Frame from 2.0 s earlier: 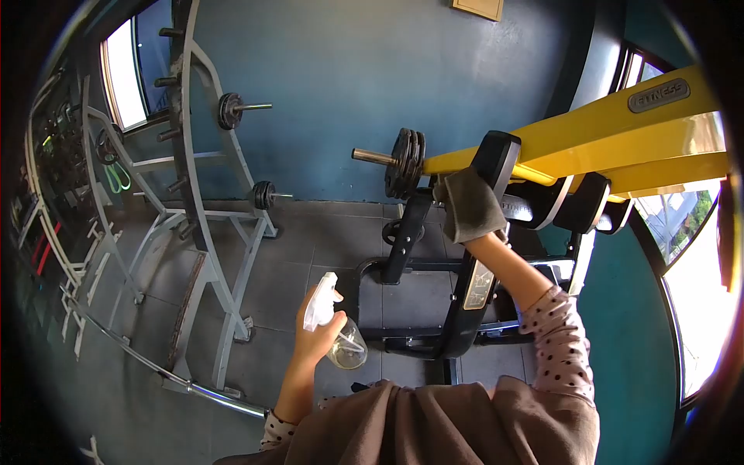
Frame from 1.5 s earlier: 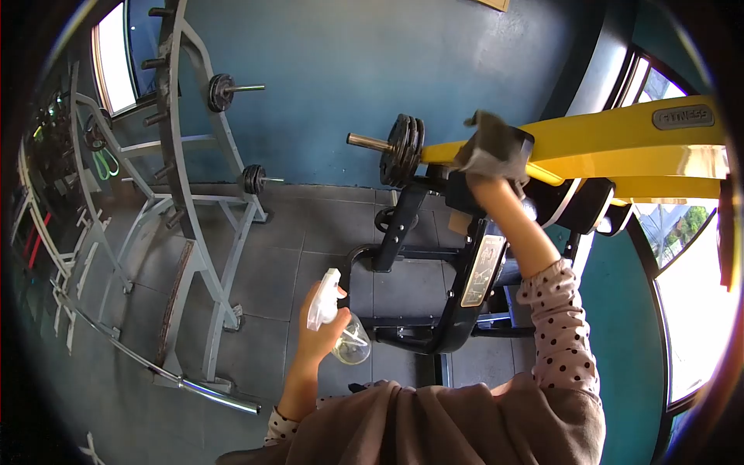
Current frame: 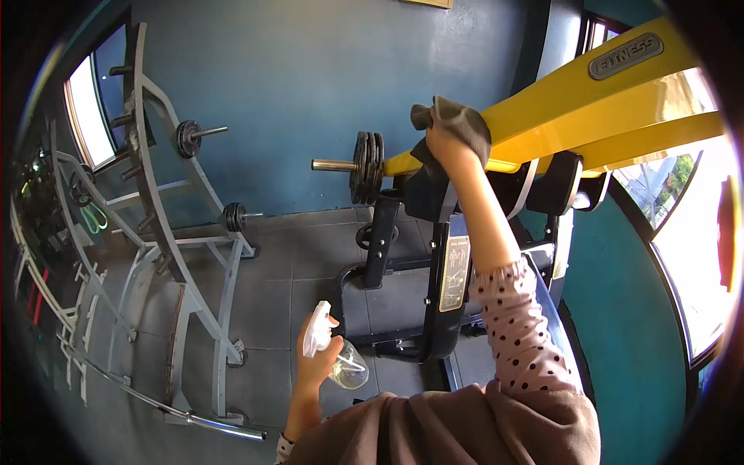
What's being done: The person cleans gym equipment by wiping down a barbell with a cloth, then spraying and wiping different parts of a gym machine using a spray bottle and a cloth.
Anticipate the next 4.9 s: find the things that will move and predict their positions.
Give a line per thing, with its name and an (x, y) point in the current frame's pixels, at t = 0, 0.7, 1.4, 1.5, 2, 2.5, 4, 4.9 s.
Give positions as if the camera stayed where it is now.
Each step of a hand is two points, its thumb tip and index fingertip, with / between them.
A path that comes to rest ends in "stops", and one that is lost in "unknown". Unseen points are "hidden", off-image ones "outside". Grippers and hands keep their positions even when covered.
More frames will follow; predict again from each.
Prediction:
clear spray bottle with white trigger: (338, 351) (404, 328) (510, 280) (508, 282) (443, 322) (436, 332) (457, 324) (452, 334)
dark grey-brown cloth: (457, 131) (452, 241) (576, 279) (575, 248) (532, 173) (525, 153) (516, 242) (495, 196)
left hand: (338, 340)/(332, 319) (413, 314)/(414, 278) (524, 257)/(532, 222) (518, 263)/(522, 229) (447, 308)/(442, 272) (432, 319)/(434, 296) (461, 309)/(453, 275) (458, 322)/(453, 290)
right hand: (435, 131)/(437, 110) (455, 270)/(456, 247) (558, 255)/(574, 238) (551, 234)/(567, 216) (523, 182)/(535, 173) (527, 127)/(518, 123) (522, 221)/(518, 213) (463, 205)/(463, 196)

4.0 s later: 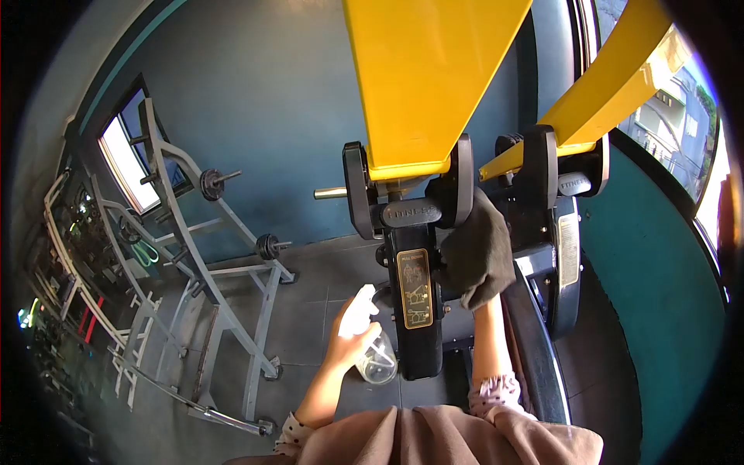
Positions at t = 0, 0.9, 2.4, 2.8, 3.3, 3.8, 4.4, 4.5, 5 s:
clear spray bottle with white trigger: (371, 342) (372, 352) (404, 228) (395, 209) (269, 315) (271, 338) (282, 343) (284, 342) (289, 335)
dark grey-brown cloth: (477, 250) (427, 203) (521, 289) (523, 328) hidden (452, 112) hidden hidden hidden
left hand: (377, 327)/(369, 292) (380, 340)/(377, 308) (432, 220)/(400, 180) (432, 192)/(352, 144) (284, 292)/(268, 273) (277, 322)/(271, 309) (290, 330)/(284, 314) (292, 329)/(286, 313) (298, 322)/(292, 306)
right hand: (476, 225)/(480, 216) (383, 220)/(389, 210) (505, 273)/(528, 246) (509, 290)/(532, 274) unknown

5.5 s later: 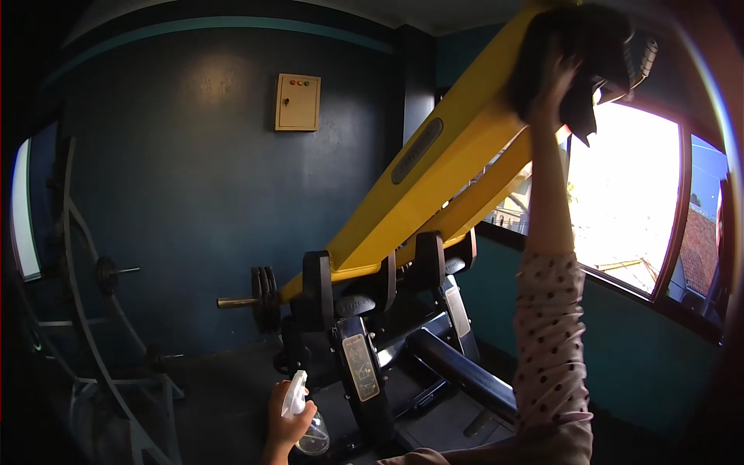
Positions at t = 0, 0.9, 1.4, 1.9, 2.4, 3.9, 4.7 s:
clear spray bottle with white trigger: (306, 420) (308, 418) (305, 427) (322, 437) (306, 462) outside outside
dark grey-brown cloth: (570, 64) (600, 40) (589, 23) (588, 6) outside hidden hidden
left hand: (311, 405)/(303, 392) (304, 403)/(298, 387) (306, 412)/(296, 402) (322, 428)/(312, 399) (303, 450)/(288, 424) outside/(272, 446) outside
right hand: (536, 35)/(567, 31) outside outside outside outside unknown

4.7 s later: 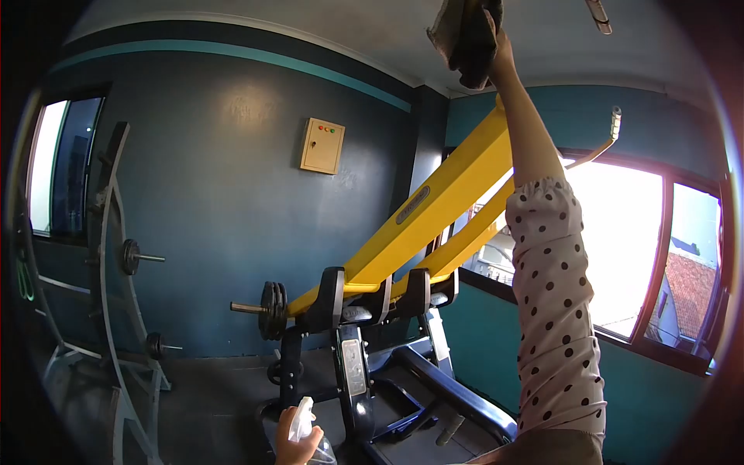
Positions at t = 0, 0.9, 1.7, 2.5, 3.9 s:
clear spray bottle with white trigger: (312, 437) (335, 435) (333, 420) (324, 406) (312, 432)
dark grey-brown cloth: (467, 37) (568, 113) (474, 155) (465, 175) (363, 277)
left hand: (314, 429)/(305, 403) (337, 425)/(330, 407) (339, 411)/(333, 398) (332, 397)/(327, 386) (316, 423)/(308, 411)
right hand: (478, 16)/(474, 9) (563, 106)/(590, 99) (470, 125)/(487, 123) (459, 155)/(468, 136) (353, 280)/(356, 257)

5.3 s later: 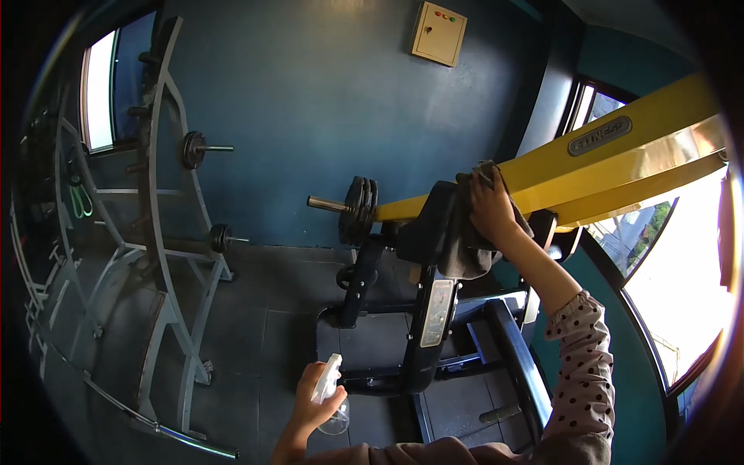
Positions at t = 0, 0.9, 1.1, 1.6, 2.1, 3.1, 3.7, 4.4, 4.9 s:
clear spray bottle with white trigger: (330, 401) (387, 411) (430, 415) (447, 421) (448, 421) (394, 414) (339, 444) (371, 424) (330, 416)
dark grey-brown cloth: (474, 227) (495, 387) (506, 407) (572, 449) (583, 423) (535, 369) (494, 296) (518, 352) (525, 364)
left hand: (342, 390)/(336, 375) (394, 401)/(401, 382) (438, 409)/(445, 393) (453, 416)/(461, 406) (454, 416)/(464, 403) (398, 409)/(406, 384) (349, 435)/(347, 417) (379, 419)/(385, 393) (340, 407)/(341, 383)
right hand: (470, 211)/(470, 180) (524, 370)/(512, 371) (528, 407)/(518, 400) outside/(586, 455) (601, 417)/(601, 401) (513, 389)/(530, 361) (480, 295)/(495, 278) (508, 347)/(525, 330) (511, 382)/(526, 358)

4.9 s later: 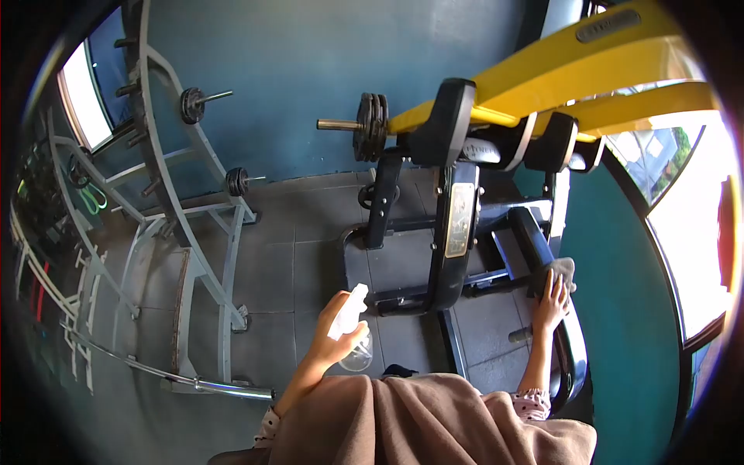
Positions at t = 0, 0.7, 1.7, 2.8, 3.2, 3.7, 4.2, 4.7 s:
clear spray bottle with white trigger: (353, 335) (373, 195) (341, 170) (308, 162) (311, 167) (313, 168) (353, 100) (462, 74)
dark grey-brown cloth: (553, 278) (583, 245) (453, 100) (440, 81) (429, 147) (445, 69) (423, 192) (495, 201)
left hand: (363, 324)/(362, 297) (383, 187)/(388, 160) (351, 166)/(356, 151) (317, 160)/(323, 148) (318, 165)/(328, 152) (321, 165)/(332, 153) (365, 99)/(376, 82) (487, 33)/(509, 26)
right hand: (539, 297)/(554, 271) (592, 274)/(596, 255) (428, 142)/(427, 105) (430, 93)/(430, 65) (418, 167)/(416, 147) (439, 88)/(438, 55) (427, 192)/(452, 184) (497, 190)/(524, 176)

